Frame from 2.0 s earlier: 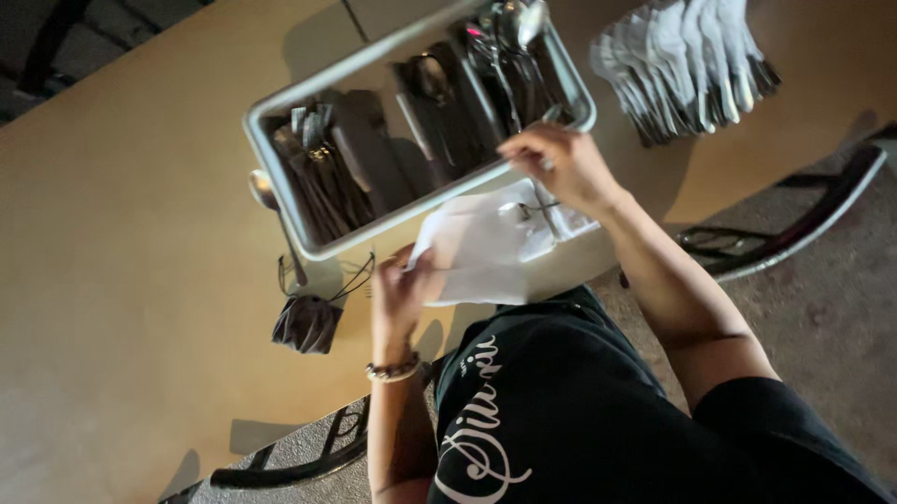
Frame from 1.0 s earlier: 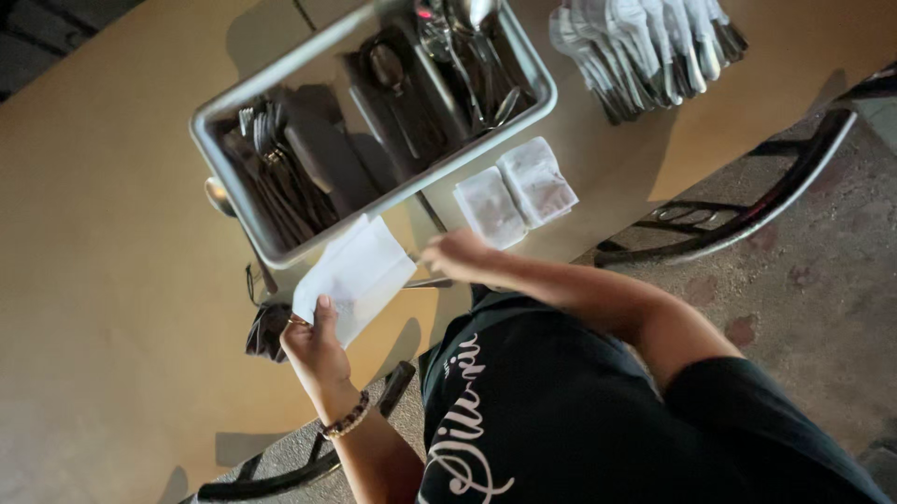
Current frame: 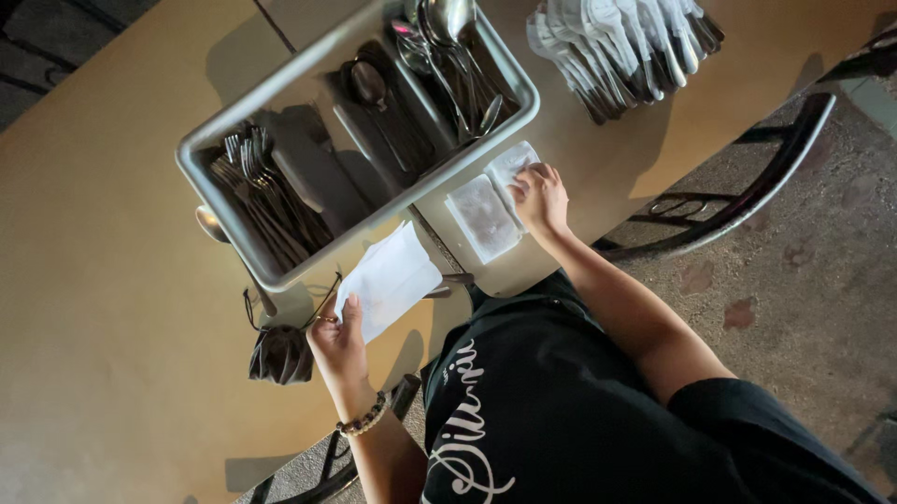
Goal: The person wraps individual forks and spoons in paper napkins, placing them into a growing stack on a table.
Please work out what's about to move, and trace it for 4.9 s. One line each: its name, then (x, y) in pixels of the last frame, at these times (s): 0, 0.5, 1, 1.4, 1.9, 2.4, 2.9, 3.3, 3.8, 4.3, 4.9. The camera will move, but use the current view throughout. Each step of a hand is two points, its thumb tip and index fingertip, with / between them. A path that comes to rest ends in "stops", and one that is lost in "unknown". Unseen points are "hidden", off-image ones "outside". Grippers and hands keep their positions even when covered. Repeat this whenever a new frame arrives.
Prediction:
white paper napkin: (387, 280) (391, 270) (395, 231) (390, 237) (381, 239) (382, 233) (378, 226) (345, 259) (326, 272) (316, 276) (273, 352)
white paper napkin: (513, 169) (517, 186) (436, 336) (407, 353) (408, 351) (427, 329) (433, 327) (389, 271) (331, 297) (306, 309) (265, 362)
left hand: (352, 296)/(359, 291) (357, 288)/(371, 295) (378, 255)/(386, 277) (390, 268)/(398, 264) (393, 274)/(411, 265) (397, 268)/(411, 259) (417, 276)/(417, 261) (356, 288)/(347, 270) (345, 302)/(342, 288) (311, 302)/(310, 293) (256, 375)/(260, 365)
right hand: (514, 188)/(520, 182) (541, 164)/(541, 161) (469, 318)/(461, 319) (414, 256)/(423, 241) (407, 261)/(429, 234) (401, 253)/(434, 232) (397, 251)/(429, 234) (427, 197)/(436, 178) (395, 319)/(375, 242) (420, 299)/(416, 305) (322, 197)/(321, 195)

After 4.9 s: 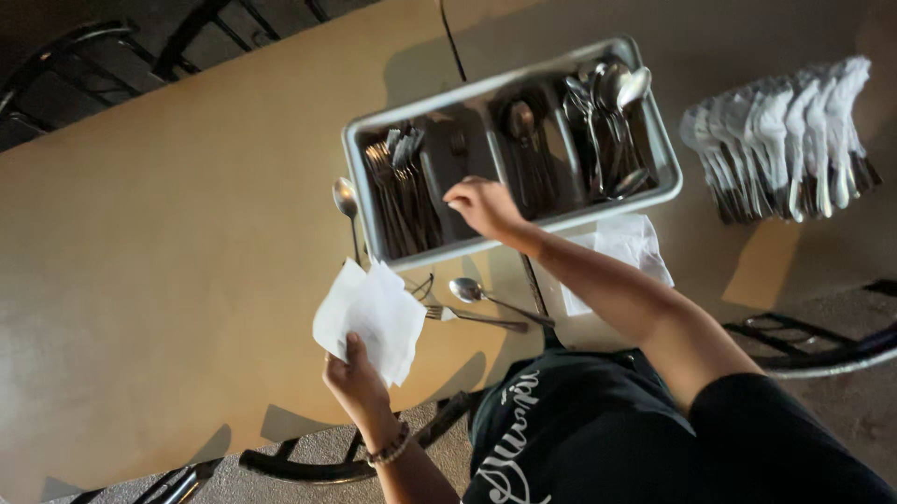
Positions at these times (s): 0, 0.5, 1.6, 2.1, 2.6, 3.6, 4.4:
white paper napkin: (367, 319) (378, 321) (400, 305) (405, 292) (420, 295) (461, 258) (466, 260)
metal fork: hidden hidden (423, 170) (530, 129) (523, 128) (497, 282) (479, 280)
metal spoon: (530, 143) (530, 143) (530, 143) (530, 143) (523, 129) (499, 285) (481, 282)
left hand: (349, 333)/(351, 327) (361, 334)/(372, 332) (377, 322)/(379, 310) (390, 311)/(395, 304) (401, 307)/(400, 293) (459, 268)/(463, 269) (426, 246)/(441, 244)
right hand: (451, 201)/(451, 198) (422, 201)/(426, 196) (418, 176)/(425, 176) (534, 141)/(531, 142) (523, 136)/(530, 134) (502, 286)/(502, 293) (484, 287)/(476, 288)

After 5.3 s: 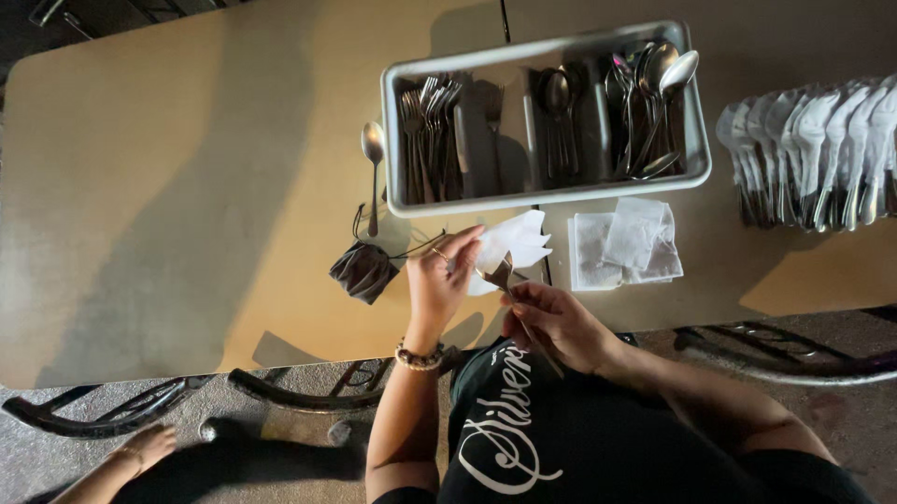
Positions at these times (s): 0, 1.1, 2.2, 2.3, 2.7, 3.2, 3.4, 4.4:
white paper napkin: (507, 248) (509, 270) (496, 283) (488, 293) (472, 310) (506, 288) (503, 289) (492, 272)
metal fork: (517, 304) (527, 299) (504, 283) (499, 291) (486, 297) hidden hidden (535, 306)
left hand: (479, 243)/(480, 227) (494, 254)/(498, 237) (469, 253)/(471, 230) (461, 259)/(461, 229) (450, 259)/(452, 241) (492, 244)/(494, 220) (503, 240)/(503, 218) (499, 300)/(497, 264)
right hand: (518, 304)/(505, 303) (523, 232)/(522, 220) (498, 210)/(492, 197) (483, 216)/(480, 203) (474, 239)/(477, 226) (499, 286)/(497, 258) (508, 291)/(507, 262) (524, 248)/(525, 238)

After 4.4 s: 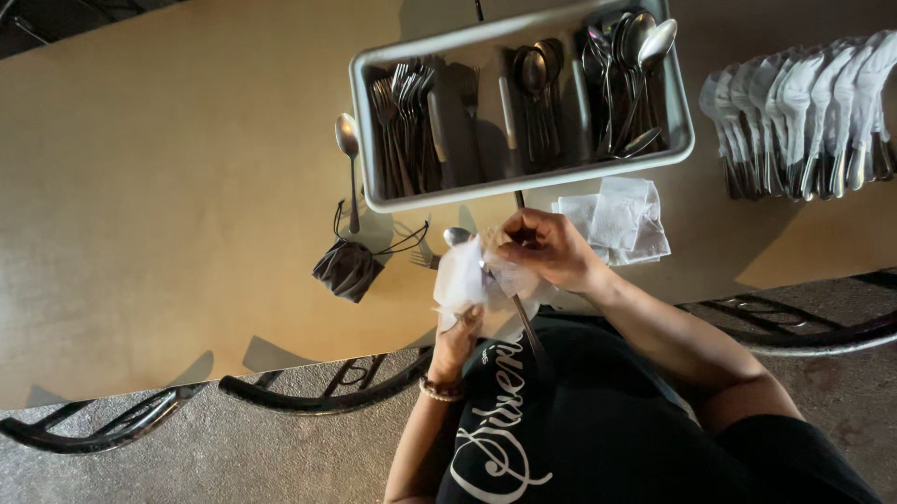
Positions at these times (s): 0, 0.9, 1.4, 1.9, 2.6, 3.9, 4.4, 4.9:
white paper napkin: (474, 280) (524, 269) (508, 283) (502, 274) (459, 242) (472, 292) (541, 145) (543, 154)
metal fork: (520, 312) (536, 311) (529, 310) (541, 302) hidden hidden (536, 230) (534, 240)
left hand: (484, 307)/(479, 270) (477, 312)/(498, 281) (485, 265)/(485, 237) (501, 256)/(505, 242) (462, 235)/(473, 230) (488, 281)/(485, 270) (525, 244)/(532, 245) (520, 253)/(529, 281)
right hand: (503, 254)/(504, 243) (520, 235)/(523, 225) (495, 242)/(500, 236) (496, 265)/(496, 229) (473, 299)/(477, 251) (500, 280)/(489, 277) (538, 199)/(530, 189) (548, 213)/(540, 221)

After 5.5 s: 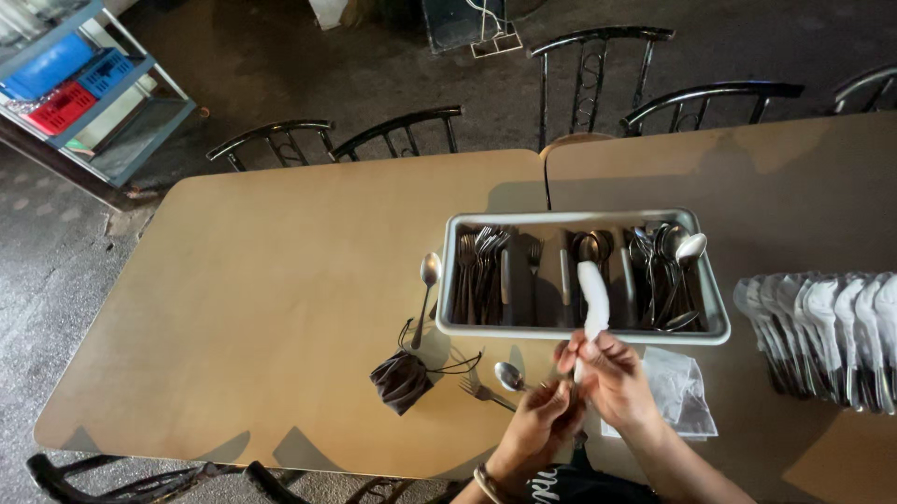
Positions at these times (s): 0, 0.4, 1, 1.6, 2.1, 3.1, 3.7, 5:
white paper napkin: (593, 304) (612, 295) (428, 337) (411, 379) (411, 368) (397, 387) (401, 396) (404, 390)
metal fork: (579, 367) (580, 360) (484, 380) (474, 402) (471, 389) (461, 405) stops
left hand: (571, 397)/(576, 399) (569, 390)/(577, 408) (460, 345)/(479, 365) (481, 368)/(470, 393) (479, 365)/(462, 393) (470, 376)/(452, 407) (482, 390)/(460, 412) (479, 391)/(457, 409)
right hand: (589, 348)/(579, 351) (591, 346)/(582, 352) (536, 400)/(528, 421) (511, 420)/(507, 428) (512, 415)/(508, 405) (522, 415)/(505, 418) (526, 417)/(514, 441) (537, 419)/(524, 437)

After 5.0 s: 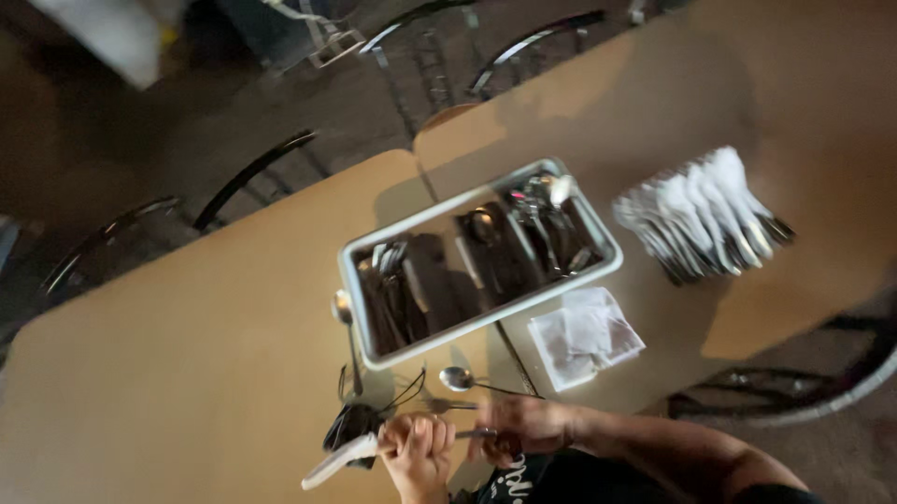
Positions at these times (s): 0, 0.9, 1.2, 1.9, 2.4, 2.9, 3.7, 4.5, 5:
white paper napkin: (345, 458) (352, 440) (366, 439) (423, 395) (600, 235) (746, 177) (731, 181) (763, 191) (763, 191)
metal fork: (413, 441) (428, 434) (441, 440) (509, 396) (664, 253) (770, 203) (755, 206) (851, 99) hidden
left hand: (419, 421)/(407, 447) (430, 409)/(419, 440) (441, 424)/(430, 455) (488, 386)/(481, 399) (596, 234)/(638, 252) (678, 281)/(672, 278) (610, 310)/(610, 314) (598, 356)/(594, 357) (539, 397)/(536, 397)
right hand: (483, 421)/(480, 441) (483, 430)/(485, 432) (498, 439)/(494, 456) (544, 406)/(533, 418) (678, 283)/(683, 261) (769, 201)/(761, 205) (752, 206)/(751, 195) (742, 342)/(705, 340) (718, 441)/(653, 479)

